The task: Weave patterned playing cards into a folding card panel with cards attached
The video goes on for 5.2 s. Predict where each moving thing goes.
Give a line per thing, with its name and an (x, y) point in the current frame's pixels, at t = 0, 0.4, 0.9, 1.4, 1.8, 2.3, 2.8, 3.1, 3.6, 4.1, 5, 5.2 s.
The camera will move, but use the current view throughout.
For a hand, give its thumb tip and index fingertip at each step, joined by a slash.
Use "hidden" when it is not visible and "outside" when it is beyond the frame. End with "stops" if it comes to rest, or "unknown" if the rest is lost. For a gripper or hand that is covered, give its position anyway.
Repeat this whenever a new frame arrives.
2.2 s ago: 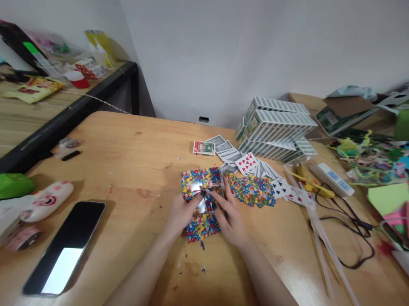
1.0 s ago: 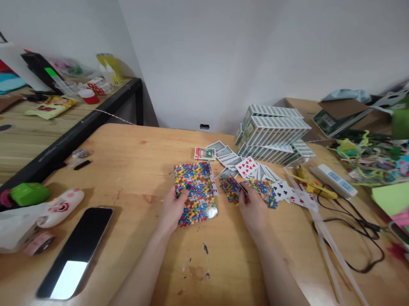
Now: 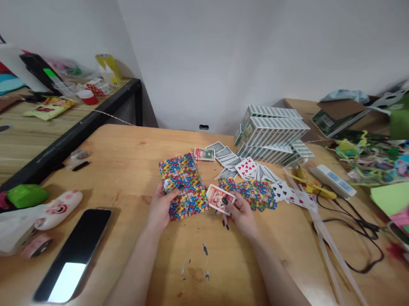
woven multicolored card panel: (183, 186) (183, 188) (184, 190) (188, 194) (189, 188) (193, 188) (195, 189) (196, 190) (199, 191) stops
joker card with multicolored back: (220, 200) (218, 202) (217, 208) (219, 213) (219, 207) (221, 207) (219, 208) (218, 209) (218, 212) (220, 211) (222, 214) (222, 216)
left hand: (182, 189)/(176, 178) (181, 189)/(177, 179) (183, 190)/(178, 181) (187, 194)/(183, 180) (190, 202)/(190, 191) (194, 207)/(195, 196) (198, 207)/(197, 199) (200, 207)/(198, 195) (205, 208)/(202, 194) (207, 209)/(205, 197) (203, 209)/(202, 198) (202, 210)/(202, 199)
right hand: (226, 202)/(226, 201) (225, 203)/(224, 201) (224, 207)/(225, 208) (225, 211)/(228, 213) (227, 205)/(227, 206) (228, 203)/(230, 205) (225, 203)/(226, 206) (224, 204)/(225, 208) (222, 206)/(225, 213) (221, 205)/(224, 203) (221, 210)/(220, 203) (220, 213)/(218, 207)

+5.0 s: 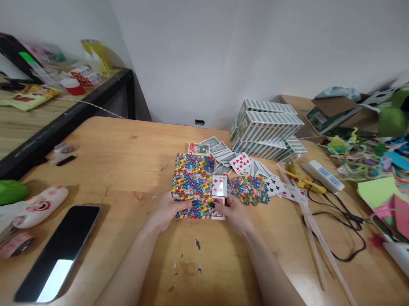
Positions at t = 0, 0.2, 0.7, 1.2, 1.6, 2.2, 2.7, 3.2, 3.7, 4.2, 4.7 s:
woven multicolored card panel: (195, 186) (195, 187) (194, 189) (188, 182) (188, 183) (190, 187) (194, 188) (193, 189) (194, 189) (195, 190) (189, 187)
joker card with multicolored back: (215, 209) (215, 211) (213, 216) (211, 202) (212, 203) (212, 208) (213, 214) (212, 214) (213, 215) (213, 216) (211, 211)
left hand: (196, 204)/(195, 193) (195, 205)/(195, 195) (192, 209)/(193, 199) (190, 201)/(190, 192) (188, 204)/(190, 194) (190, 208)/(192, 196) (191, 211)/(194, 200) (190, 211)/(192, 202) (190, 211)/(192, 203) (190, 213)/(193, 202) (188, 208)/(189, 199)
right hand: (214, 205)/(214, 198) (213, 208)/(212, 203) (212, 214)/(210, 208) (212, 213)/(212, 207) (210, 212)/(212, 211) (211, 211)/(212, 204) (211, 215)/(207, 202) (210, 215)/(206, 203) (211, 214)/(207, 201) (213, 215)/(209, 203) (216, 204)/(216, 204)

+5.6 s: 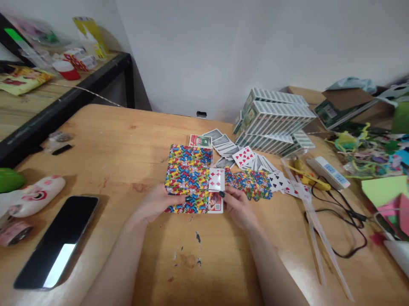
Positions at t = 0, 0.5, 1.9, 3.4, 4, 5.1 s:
woven multicolored card panel: (189, 179) (198, 181) (199, 180) (200, 182) (197, 180) (194, 179)
joker card with multicolored back: (213, 202) (216, 207) (217, 206) (219, 210) (216, 206) (214, 204)
left hand: (187, 200)/(190, 189) (193, 204)/(196, 192) (197, 203)/(196, 192) (199, 203)/(197, 192) (196, 201)/(195, 193) (194, 199)/(193, 189)
right hand: (222, 195)/(217, 192) (216, 204)/(213, 194) (215, 203)/(214, 194) (216, 206)/(215, 197) (225, 190)/(221, 189) (215, 199)/(219, 213)

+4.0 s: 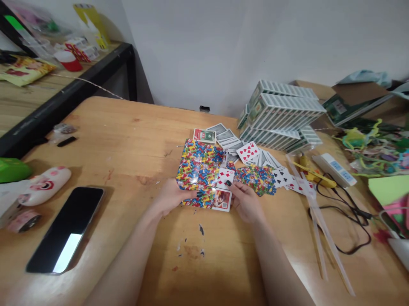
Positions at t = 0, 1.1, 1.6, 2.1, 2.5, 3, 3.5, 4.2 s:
left hand: (199, 194)/(198, 187) (198, 192)/(196, 183) (199, 190)/(197, 183) (197, 191)/(195, 184) (203, 190)/(201, 182) (200, 188)/(199, 179) (200, 189)/(200, 178) (198, 191)/(198, 181)
right hand: (228, 185)/(225, 184) (218, 193)/(223, 207) (227, 184)/(222, 190) (230, 183)/(222, 188) (222, 192)/(221, 187) (225, 189)/(226, 188) (235, 183)/(234, 188) (216, 196)/(216, 191)

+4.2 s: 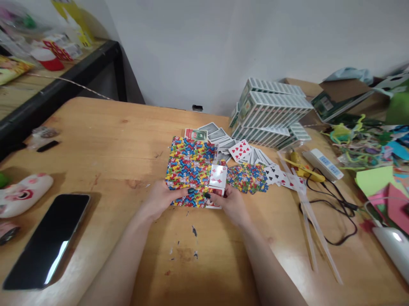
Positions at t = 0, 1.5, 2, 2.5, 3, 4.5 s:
joker card with multicolored back: (213, 198) (205, 200) (207, 197) (219, 186) (216, 187) (212, 195)
left hand: (190, 193)/(190, 182) (183, 193)/(182, 188) (184, 191)/(183, 183) (196, 187)/(193, 180) (200, 190)/(198, 186) (205, 194)/(201, 181)
right hand: (209, 197)/(209, 191) (218, 187)/(218, 191) (221, 187)/(218, 190) (216, 187)/(212, 186) (216, 191)/(215, 181) (220, 184)/(210, 191)

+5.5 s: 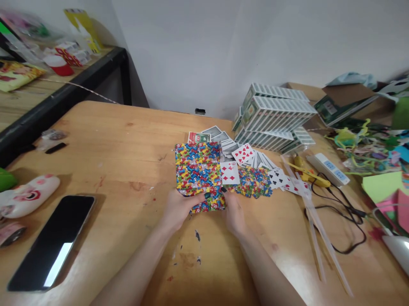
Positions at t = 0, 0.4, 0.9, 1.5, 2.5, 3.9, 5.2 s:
woven multicolored card panel: (200, 176) (200, 176) (197, 172) (207, 184) (205, 183) (198, 184) (185, 183)
joker card with multicolored back: (216, 200) (214, 199) (211, 197) (218, 211) (220, 204) hidden (191, 152)
left hand: (207, 196)/(204, 185) (205, 197)/(202, 187) (201, 193)/(198, 187) (212, 205)/(210, 193) (205, 192)/(205, 187) (199, 194)/(198, 188) (165, 173)/(163, 171)
right hand: (222, 193)/(217, 198) (222, 200)/(215, 202) (218, 204)/(218, 210) (228, 187)/(217, 185) (226, 189)/(229, 204) (232, 188)/(228, 182) (222, 184)/(232, 171)

